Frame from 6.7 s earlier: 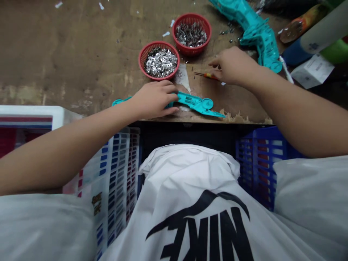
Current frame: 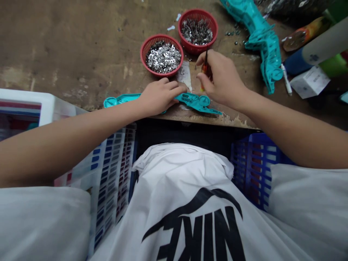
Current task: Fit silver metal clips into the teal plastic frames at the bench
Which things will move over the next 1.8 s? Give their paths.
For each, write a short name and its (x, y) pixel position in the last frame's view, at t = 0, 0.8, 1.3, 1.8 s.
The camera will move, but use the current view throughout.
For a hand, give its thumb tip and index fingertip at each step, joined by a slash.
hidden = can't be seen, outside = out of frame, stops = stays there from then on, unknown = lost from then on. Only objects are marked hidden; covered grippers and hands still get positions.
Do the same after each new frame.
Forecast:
teal plastic frame: (171, 99) (177, 92) (265, 8) (262, 26)
small orange and yellow screwdriver: (205, 70) (227, 15) stops
left hand: (175, 100)/(183, 92) (177, 95)/(185, 86) (176, 91)/(181, 94) (174, 92)/(174, 99)
right hand: (195, 79)/(190, 70) (193, 104)/(188, 87) (248, 49)/(266, 23) (257, 51)/(285, 29)

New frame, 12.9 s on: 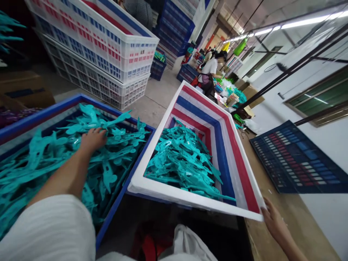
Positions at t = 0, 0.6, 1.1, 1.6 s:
left hand: (106, 141)/(110, 128) (121, 129)/(113, 123) (117, 129)/(110, 125) (130, 129)/(126, 125)
right hand: (258, 204)/(259, 200) (236, 203)/(227, 198) (238, 203)/(232, 204) (237, 201)/(231, 203)

